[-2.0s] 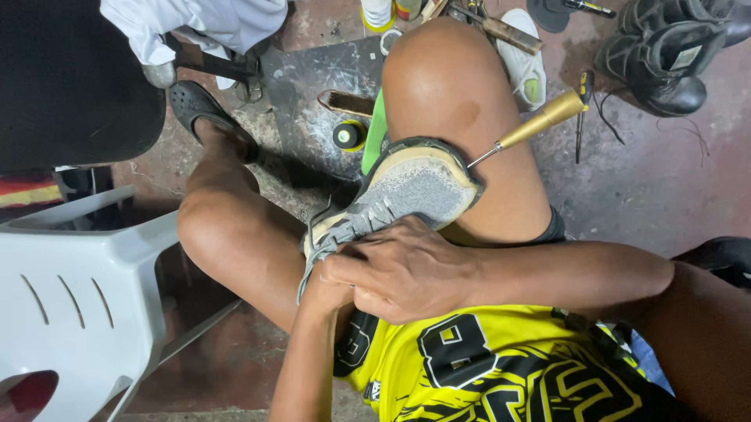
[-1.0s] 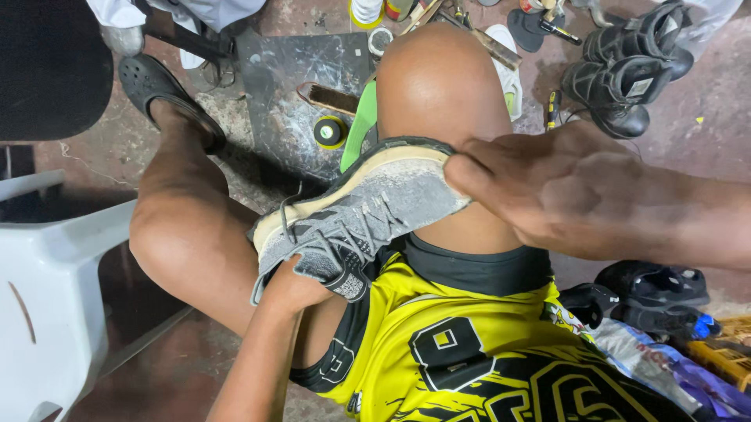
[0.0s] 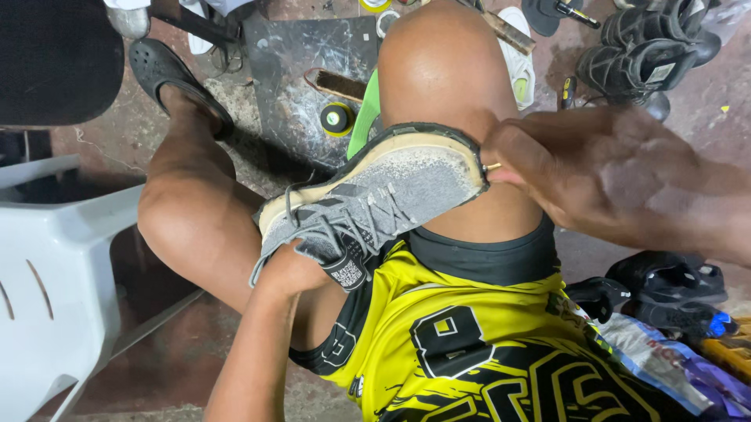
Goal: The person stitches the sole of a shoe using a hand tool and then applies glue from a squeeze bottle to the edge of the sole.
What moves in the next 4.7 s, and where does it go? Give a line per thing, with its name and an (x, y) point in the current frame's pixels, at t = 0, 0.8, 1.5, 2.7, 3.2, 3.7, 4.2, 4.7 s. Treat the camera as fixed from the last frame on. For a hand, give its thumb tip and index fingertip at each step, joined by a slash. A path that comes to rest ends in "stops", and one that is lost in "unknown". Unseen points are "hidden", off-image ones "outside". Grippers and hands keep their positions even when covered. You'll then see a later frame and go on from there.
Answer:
grey sneaker: (373, 205) (358, 211) (363, 216) (400, 194) (384, 204) (374, 208) (384, 209) (385, 205)
stitching awl with golden handle: (495, 168) (525, 152) (546, 141) (592, 166) (573, 181) (554, 197) (524, 177) (520, 179)
black stitching thread: hidden hidden (501, 151) (541, 183) (540, 122) (545, 203) (357, 262) (254, 294)
left hand: (353, 252)/(356, 225) (336, 261)/(334, 232) (323, 266)/(331, 248) (523, 195)/(544, 103) (535, 217)/(525, 92) (489, 220)/(512, 163) (326, 269)/(337, 257) (222, 315)/(225, 336)
right hand: (508, 176)/(485, 136) (523, 190)/(502, 158) (530, 170)/(592, 133) (553, 194)/(552, 186) (615, 67)/(630, 41) (547, 192)/(526, 151) (471, 206)/(484, 139) (471, 182)/(490, 125)

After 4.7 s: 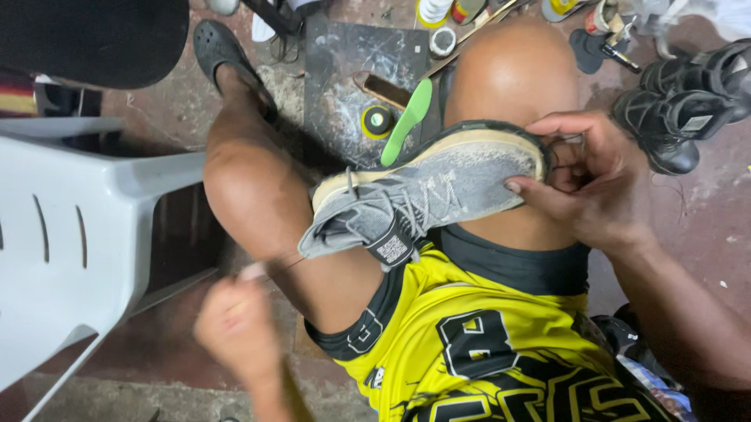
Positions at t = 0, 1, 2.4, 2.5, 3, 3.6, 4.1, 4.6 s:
grey sneaker: (428, 193) (424, 197) (412, 213) (415, 211) (413, 210) (422, 193) (447, 185) (489, 194)
stitching awl with golden handle: (568, 181) (560, 183) (560, 189) (561, 188) (617, 192) (622, 137) (629, 120) hidden
black stitching thread: (285, 265) hidden (589, 128) (593, 129) (580, 182) (514, 176) (544, 123) (525, 150)
left hand: (254, 280)/(254, 300) (364, 246)/(365, 243) (370, 251)/(370, 246) (364, 245)/(365, 242) (367, 248)/(366, 244) (557, 226)/(538, 148) (518, 218)/(487, 132) (507, 207)/(509, 132)
right hand: (515, 181)/(543, 127) (495, 203)/(515, 139) (573, 135)/(564, 163) (572, 139)/(563, 164) (644, 163)/(620, 180) (580, 145)/(580, 170) (580, 139)/(566, 131) (495, 237)/(515, 179)

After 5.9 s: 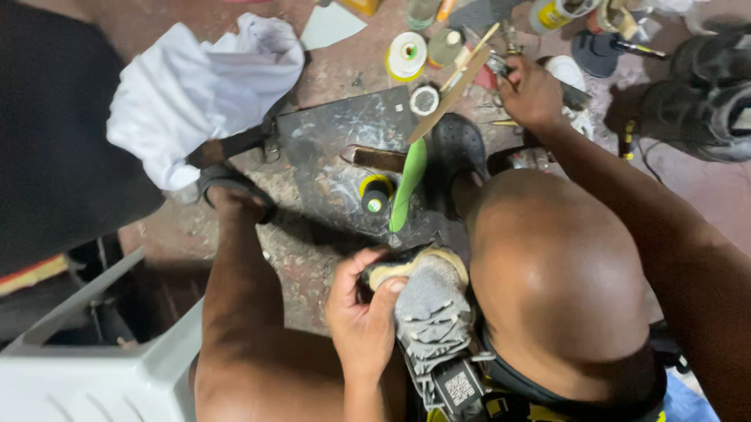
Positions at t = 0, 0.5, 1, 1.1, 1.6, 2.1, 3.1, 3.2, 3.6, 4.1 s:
grey sneaker: (432, 322) (407, 290) (404, 298) (412, 317) outside outside outside outside outside outside
translucent glue squeeze bottle: hidden outside outside outside (710, 245) (541, 404) outside (507, 420) (509, 421) outside
left hand: (399, 277)/(379, 257) (367, 276)/(347, 259) (372, 281)/(347, 262) (379, 287)/(354, 266) (409, 388)/(369, 364) outside/(370, 413) (411, 420)/(378, 407) (411, 421)/(378, 408) outside/(379, 408) outside
right hand: (505, 84)/(511, 65) outside unknown

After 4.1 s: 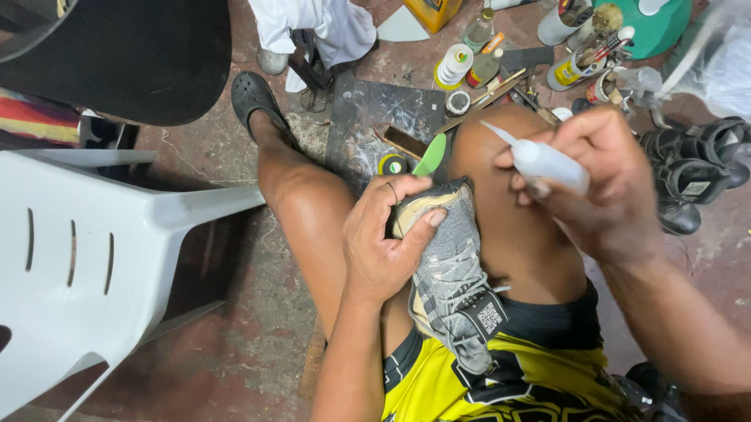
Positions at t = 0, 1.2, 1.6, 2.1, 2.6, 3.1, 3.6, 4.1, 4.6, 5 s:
grey sneaker: (452, 273) (457, 282) (456, 282) (458, 284) (440, 270) (421, 270) (419, 213) (416, 192) (427, 226) (430, 278)
translucent glue squeeze bottle: (546, 165) (480, 173) (479, 175) (476, 178) (549, 136) (635, 103) (543, 28) (517, 35) (496, 41) (496, 41)
left hand: (440, 210)/(421, 184) (435, 196)/(422, 179) (434, 194)/(423, 177) (433, 192)/(424, 179) (409, 194)/(391, 161) (382, 204)/(374, 176) (383, 171)/(373, 167) (392, 180)/(377, 170) (417, 198)/(399, 170) (453, 218)/(434, 185)
right hand: (529, 182)/(554, 144) (450, 194)/(459, 141) (449, 194)/(458, 139) (444, 190)/(450, 158) (524, 155)/(523, 121) (647, 88)/(620, 94) (533, 32)/(538, 31) (511, 38)/(522, 37) (614, 126)/(596, 109) (459, 239)/(456, 206)

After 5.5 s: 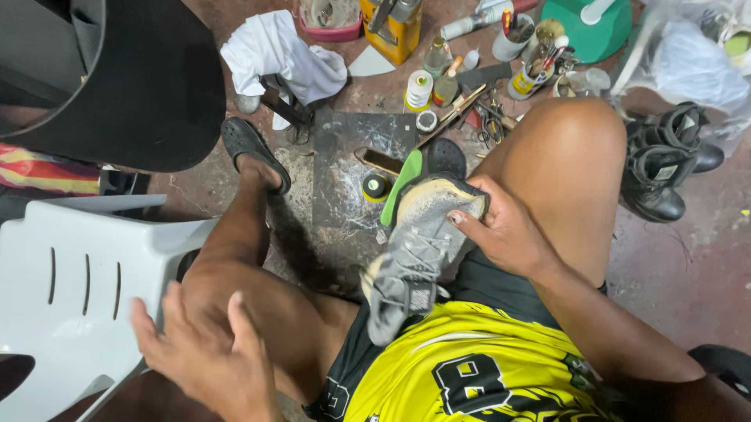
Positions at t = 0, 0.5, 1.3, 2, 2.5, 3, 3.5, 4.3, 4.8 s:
grey sneaker: (420, 252) (411, 225) (423, 255) (417, 255) (410, 192) (411, 180) (443, 232) (436, 270) (444, 262)
translucent glue squeeze bottle: (471, 60) (471, 60) (471, 60) (471, 60) (471, 60) (498, 49) (593, 64) (555, 173) (550, 176)
left hand: (244, 294)/(205, 288) (402, 229)/(374, 195) (465, 228)/(448, 190) (403, 203)/(385, 186) (406, 179)/(390, 164) (416, 168)/(397, 151) (469, 204)/(439, 176) (450, 214)/(432, 195) (458, 213)/(439, 193)
right hand: (453, 218)/(452, 200) (447, 223)/(449, 193) (454, 232)/(452, 208) (602, 88)/(596, 86) (490, 52)/(504, 39) (501, 34)/(507, 47) (596, 77)/(591, 67) (559, 196)/(567, 154) (547, 200)/(561, 151)

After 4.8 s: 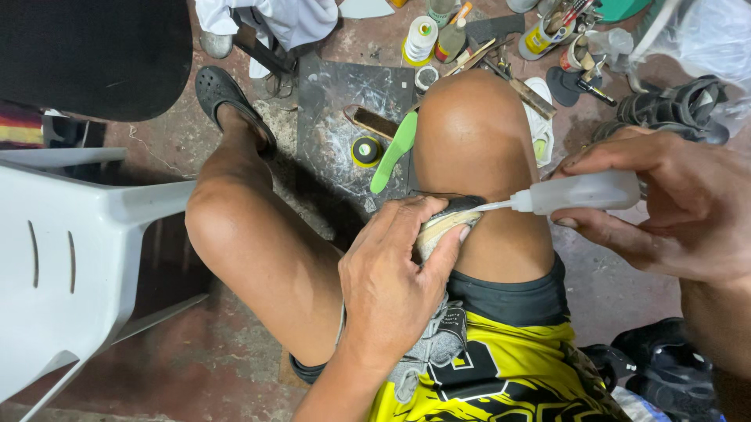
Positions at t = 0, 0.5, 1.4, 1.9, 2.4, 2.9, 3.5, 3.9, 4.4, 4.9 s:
grey sneaker: (440, 287) (443, 291) (432, 291) (430, 290) (431, 292) (432, 293) (428, 293) (416, 293) (402, 290) (416, 271)
translucent glue squeeze bottle: (577, 193) (565, 197) (544, 174) (505, 194) (498, 193) (497, 197) (497, 195) (503, 192) (536, 186) (556, 196)
left hand: (459, 228)/(437, 203) (462, 228)/(437, 201) (457, 226)/(437, 197) (452, 220)/(434, 200) (448, 218)/(433, 202) (446, 218)/(431, 204) (442, 220)/(423, 201) (427, 244)/(403, 209) (422, 253)/(390, 221) (438, 241)/(408, 207)
right hand: (564, 215)/(589, 159) (549, 222)/(566, 162) (536, 195)/(559, 157) (488, 212)/(492, 164) (484, 212)/(476, 164) (485, 216)/(471, 169) (485, 214)/(467, 168) (493, 205)/(478, 169) (532, 201)/(522, 166) (545, 217)/(562, 174)

